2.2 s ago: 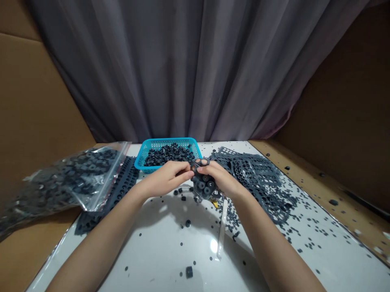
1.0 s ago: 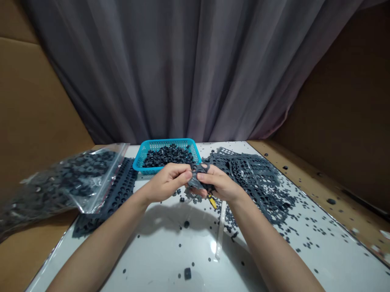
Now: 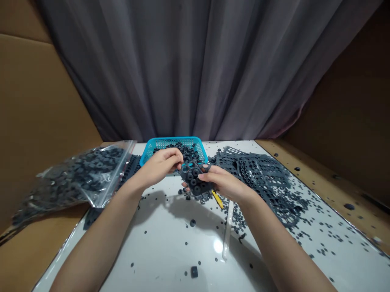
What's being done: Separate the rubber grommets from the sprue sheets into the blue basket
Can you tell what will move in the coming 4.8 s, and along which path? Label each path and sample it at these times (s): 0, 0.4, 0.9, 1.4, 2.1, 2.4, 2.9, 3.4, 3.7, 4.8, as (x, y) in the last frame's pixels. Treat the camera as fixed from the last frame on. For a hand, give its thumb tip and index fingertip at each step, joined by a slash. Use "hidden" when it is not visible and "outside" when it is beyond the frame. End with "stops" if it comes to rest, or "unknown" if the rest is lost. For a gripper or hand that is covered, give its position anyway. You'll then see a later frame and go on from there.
black rubber sprue sheet: (196, 178) (198, 182) (201, 181) (204, 185) (200, 178) (201, 180) (204, 183) (201, 176) (201, 177) (193, 180)
left hand: (182, 158)/(180, 164) (183, 166)/(185, 175) (193, 177)/(185, 186) (196, 179)/(187, 187) (197, 162)/(190, 173) (198, 165)/(187, 177) (202, 170)/(188, 183) (194, 156)/(188, 168) (180, 146)/(177, 163) (168, 154)/(167, 154)
right hand: (198, 176)/(190, 176) (193, 176)/(196, 177) (193, 175)/(194, 180) (198, 180)/(207, 187) (202, 167)/(200, 166) (198, 169)/(198, 175) (204, 174)/(200, 180) (203, 167)/(201, 165) (205, 166)/(202, 165) (196, 171)/(192, 171)

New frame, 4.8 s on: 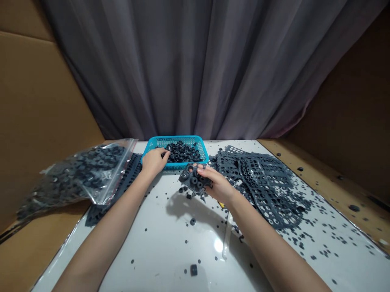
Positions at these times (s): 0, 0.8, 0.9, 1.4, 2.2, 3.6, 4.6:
black rubber sprue sheet: (194, 178) (205, 180) (206, 181) (207, 179) (207, 177) (193, 199) (194, 201)
left hand: (169, 152)/(167, 152) (201, 175)/(189, 178) (202, 176)/(191, 182) (205, 169)/(198, 184) (187, 147)/(191, 168) (175, 212)/(171, 228) (169, 197)/(167, 210)
right hand: (196, 169)/(193, 169) (201, 178)/(199, 177) (198, 190)/(203, 187) (206, 176)/(212, 189) (214, 168)/(204, 169) (173, 215)/(181, 226) (180, 202)/(181, 209)

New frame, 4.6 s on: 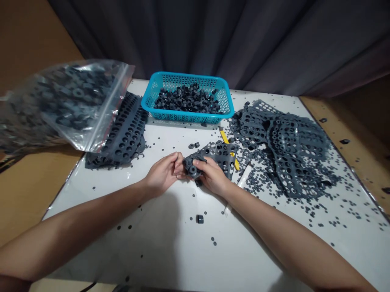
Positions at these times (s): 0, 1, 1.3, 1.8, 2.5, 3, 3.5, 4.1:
black rubber sprue sheet: (210, 161) (208, 159) (217, 156) (217, 161) (216, 161) (217, 157) (217, 157) (210, 156)
handful of black rubber grommets: hidden (168, 152) (173, 171) (175, 169) (176, 171) hidden hidden (174, 159)
left hand: (178, 152)/(176, 167) (170, 158)/(173, 154) (190, 174)/(179, 179) (186, 166)/(177, 174) (187, 167)/(177, 176) (186, 160)/(185, 168) (185, 157)/(179, 167) (174, 151)/(177, 163)
right hand: (192, 160)/(191, 167) (194, 157)/(192, 167) (203, 153)/(207, 167) (190, 161)/(196, 173) (188, 165)/(191, 177) (193, 158)/(198, 168) (196, 155)/(201, 168) (199, 152)/(194, 161)

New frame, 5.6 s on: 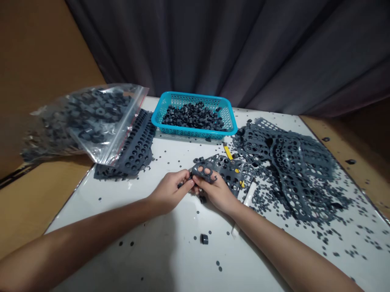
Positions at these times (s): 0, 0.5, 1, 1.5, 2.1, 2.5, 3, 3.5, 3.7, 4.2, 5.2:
handful of black rubber grommets: (180, 185) (178, 182) (177, 180) (175, 177) hidden hidden hidden hidden hidden hidden hidden
left hand: (194, 181)/(192, 188) (193, 178)/(187, 189) (192, 178)/(181, 186) (182, 168)/(177, 180) (190, 179)/(186, 186) (193, 181)/(185, 192) (194, 176)/(194, 186) (190, 171)/(189, 180) (194, 180)/(193, 190) (193, 181)/(195, 192) (188, 169)/(183, 178)
right hand: (193, 176)/(196, 182) (199, 175)/(200, 174) (201, 177)/(202, 179) (206, 168)/(200, 174) (195, 179)/(195, 186) (195, 177)/(200, 188) (199, 174)/(199, 184) (197, 172)/(196, 183) (200, 174)/(197, 186) (197, 174)/(199, 187) (203, 170)/(203, 174)

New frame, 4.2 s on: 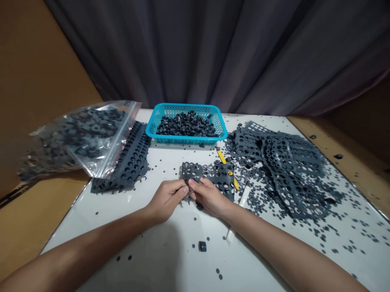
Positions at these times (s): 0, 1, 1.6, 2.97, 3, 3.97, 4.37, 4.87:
black rubber sprue sheet: (208, 176) (208, 175) (208, 177) (208, 179) (208, 179) (274, 159) (304, 150) (304, 150)
black rubber sprue sheet: (289, 174) (289, 174) (289, 174) (289, 174) (289, 174) (289, 174) (289, 174) (297, 190)
handful of black rubber grommets: hidden hidden hidden hidden hidden (173, 191) (175, 187) (181, 110)
left hand: (187, 187)/(190, 199) (181, 176)/(178, 186) (186, 180)/(179, 194) (184, 179)/(178, 191) (184, 179)/(178, 191) (180, 176)/(175, 189) (184, 171)/(181, 183) (191, 114)/(187, 115)
right hand: (190, 181)/(193, 193) (195, 176)/(197, 180) (184, 191)/(191, 196) (190, 181)/(191, 189) (190, 181)/(190, 189) unknown

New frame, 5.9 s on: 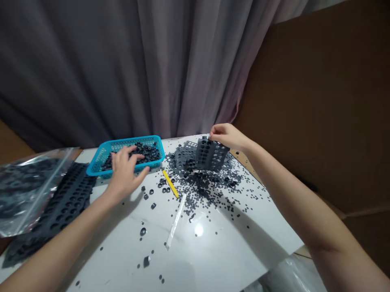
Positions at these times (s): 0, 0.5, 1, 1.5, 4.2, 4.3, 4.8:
black rubber sprue sheet: (211, 155) (121, 201) (113, 234) (79, 216) (75, 207) (74, 207) (56, 231)
left hand: (149, 167)/(146, 161) (135, 202)/(137, 204) (114, 221)/(116, 231) (97, 169)/(91, 183) (100, 184)/(100, 183) (101, 186)/(104, 182) (100, 193)/(94, 205)
right hand: (209, 139)/(211, 142) (145, 209)/(142, 213) (120, 232)/(126, 219) (92, 178)/(108, 182) (153, 195)/(154, 188) (141, 186)/(143, 179) (84, 192)/(108, 194)

